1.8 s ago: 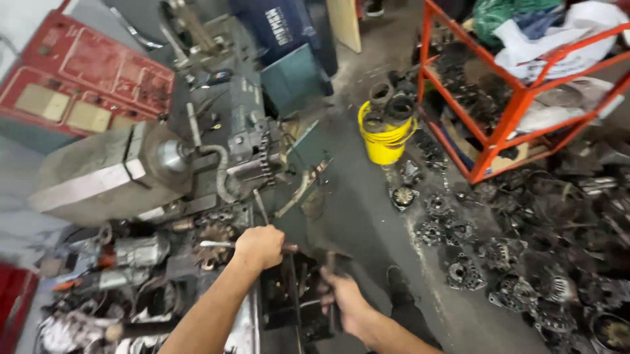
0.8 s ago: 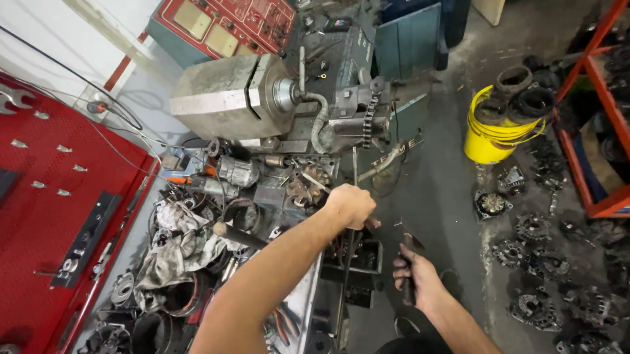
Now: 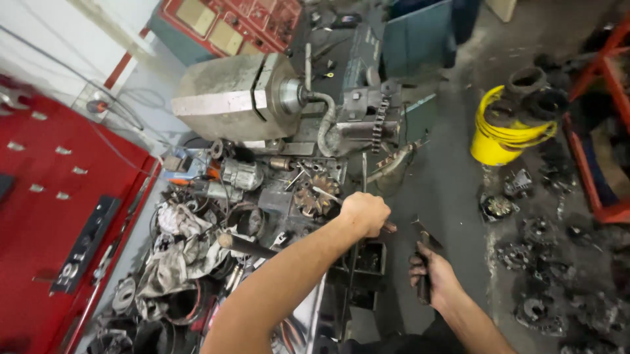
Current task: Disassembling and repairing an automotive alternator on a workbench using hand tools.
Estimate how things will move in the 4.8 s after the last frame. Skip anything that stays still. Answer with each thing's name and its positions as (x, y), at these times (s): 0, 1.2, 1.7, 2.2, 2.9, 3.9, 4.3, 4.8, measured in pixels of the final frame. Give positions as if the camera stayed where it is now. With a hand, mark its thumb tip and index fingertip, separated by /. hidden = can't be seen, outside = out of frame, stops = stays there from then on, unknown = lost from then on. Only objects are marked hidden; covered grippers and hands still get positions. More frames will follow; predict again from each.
small cross-peen hammer: (424, 261) (417, 255) (417, 250) (414, 258) (420, 249) (424, 241) (417, 229) (420, 229)
brown-handled screwdriver: (356, 208) (361, 198) (359, 198) (357, 200) (357, 192) (359, 194) (348, 192) (355, 187)
left hand: (375, 225)/(370, 222) (376, 217)/(374, 208) (375, 211)/(373, 206) (377, 214)/(374, 205) (374, 214)/(372, 204) (371, 208)/(370, 203) (366, 204)/(362, 197) (378, 203)/(369, 198)
right hand: (422, 246)/(420, 251) (402, 246)/(409, 249) (398, 243)/(405, 248) (404, 248)/(404, 253) (403, 246)/(405, 250) (413, 239)/(414, 238) (406, 226)/(406, 225) (408, 231)/(411, 233)

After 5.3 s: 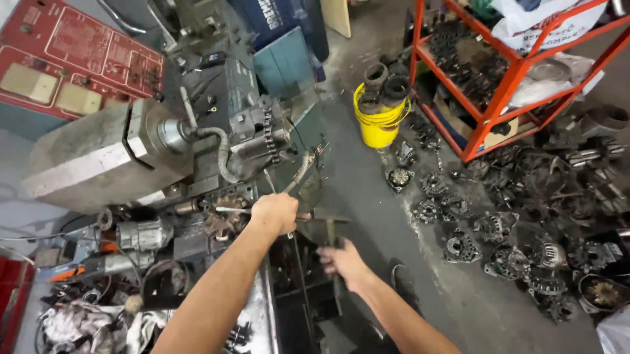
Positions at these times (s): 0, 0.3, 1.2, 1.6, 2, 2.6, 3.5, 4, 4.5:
small cross-peen hammer: (333, 251) (332, 255) (337, 256) (345, 248) (349, 255) (357, 269) (347, 251) (350, 247) (340, 247)
brown-handled screwdriver: (267, 213) (269, 213) (274, 211) (280, 200) (283, 205) (281, 214) (282, 203) (283, 197) (278, 198)
right hand: (330, 244)/(334, 240) (323, 249)/(325, 249) (331, 246)/(334, 249) (331, 250)/(336, 252) (337, 251)/(341, 256) (343, 250)/(345, 254) (331, 251)/(334, 254) (341, 249)/(342, 253) (326, 246)/(328, 249)

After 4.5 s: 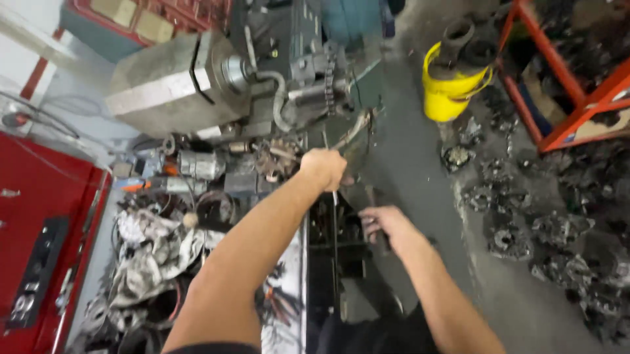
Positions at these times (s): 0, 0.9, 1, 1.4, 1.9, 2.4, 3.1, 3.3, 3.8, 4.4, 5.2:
small cross-peen hammer: (376, 218) (399, 217) (390, 227) (361, 238) (367, 222) (372, 219) (372, 224) (350, 229) (375, 248) (375, 256) (370, 262)
brown-handled screwdriver: (315, 165) (316, 166) (316, 171) (311, 176) (296, 173) (295, 177) (291, 176) (292, 175) (306, 187) (310, 187) (312, 188)
left hand: (331, 185)/(329, 180) (333, 185)/(331, 180) (333, 185)/(331, 180) (329, 183)/(326, 181) (321, 185)/(312, 183) (322, 188)/(311, 186) (319, 195)/(306, 188) (306, 189)/(307, 188) (320, 201)/(322, 197) (324, 201)/(324, 198) (328, 200)/(326, 200)
right hand: (362, 217)/(363, 220) (385, 214)/(383, 215) (381, 214)/(376, 218) (362, 227)/(357, 229) (353, 221)/(356, 223) (361, 213)/(363, 214) (361, 219)/(362, 222) (340, 223)/(342, 227) (362, 238)/(371, 239) (362, 248)/(369, 248) (362, 255)/(366, 257)

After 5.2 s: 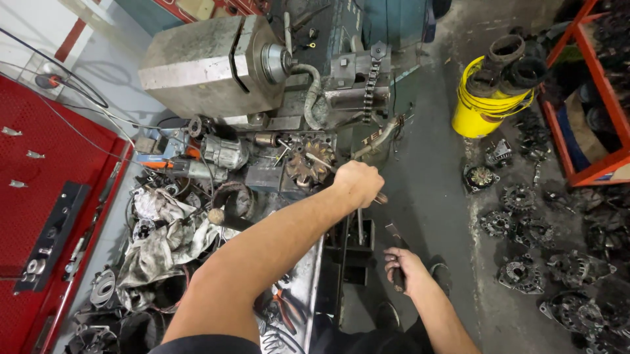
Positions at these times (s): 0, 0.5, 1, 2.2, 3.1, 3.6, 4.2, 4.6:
small cross-peen hammer: (398, 260) (394, 243) (415, 248) (404, 238) (419, 228) (403, 232) (406, 238) (414, 248)
right hand: (389, 251)/(394, 253) (383, 244)/(386, 246) (398, 233)/(403, 235) (397, 224)/(394, 227) (404, 227)/(403, 227) (386, 232)/(391, 234) (399, 227)/(399, 229) (400, 235)/(406, 238)

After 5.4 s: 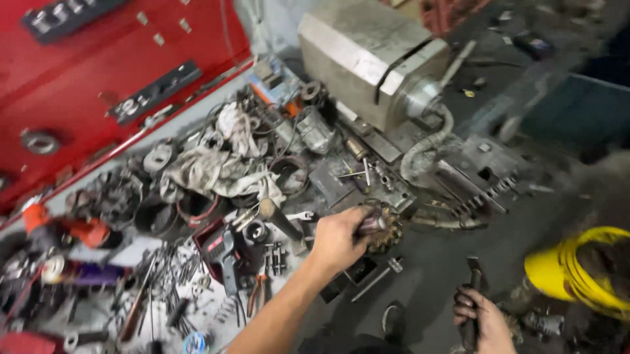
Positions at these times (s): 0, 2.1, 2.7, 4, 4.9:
small cross-peen hammer: (472, 300) hidden outside (189, 314) (189, 314)
brown-handled screwdriver: (364, 226) outside outside (138, 341) (144, 327)
left hand: (365, 240)/(372, 213) outside outside (138, 322)/(138, 319) (288, 303)/(286, 294)
right hand: (466, 294)/(472, 301) outside outside outside (379, 325)/(379, 324)

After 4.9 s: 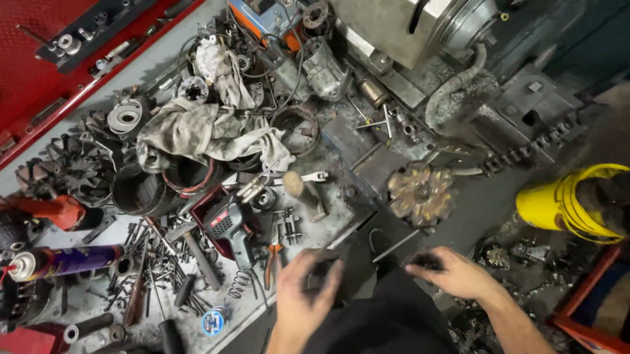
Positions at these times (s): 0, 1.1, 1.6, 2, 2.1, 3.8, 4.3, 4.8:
orange-handled pliers: (274, 258) (274, 258) (274, 258) (274, 258) (274, 258) (274, 258) (270, 267) (278, 271)
left hand: (338, 268)/(334, 258) (432, 197)/(416, 194) (431, 204)/(413, 194) (411, 220)/(402, 208) (425, 214)/(414, 202) (400, 243)/(382, 239) (268, 283)/(265, 283) (276, 288)/(273, 291)
right hand: (412, 273)/(409, 271) (455, 229)/(448, 224) (473, 211)/(465, 207) (490, 182)/(484, 165) (488, 183)/(481, 165) unknown

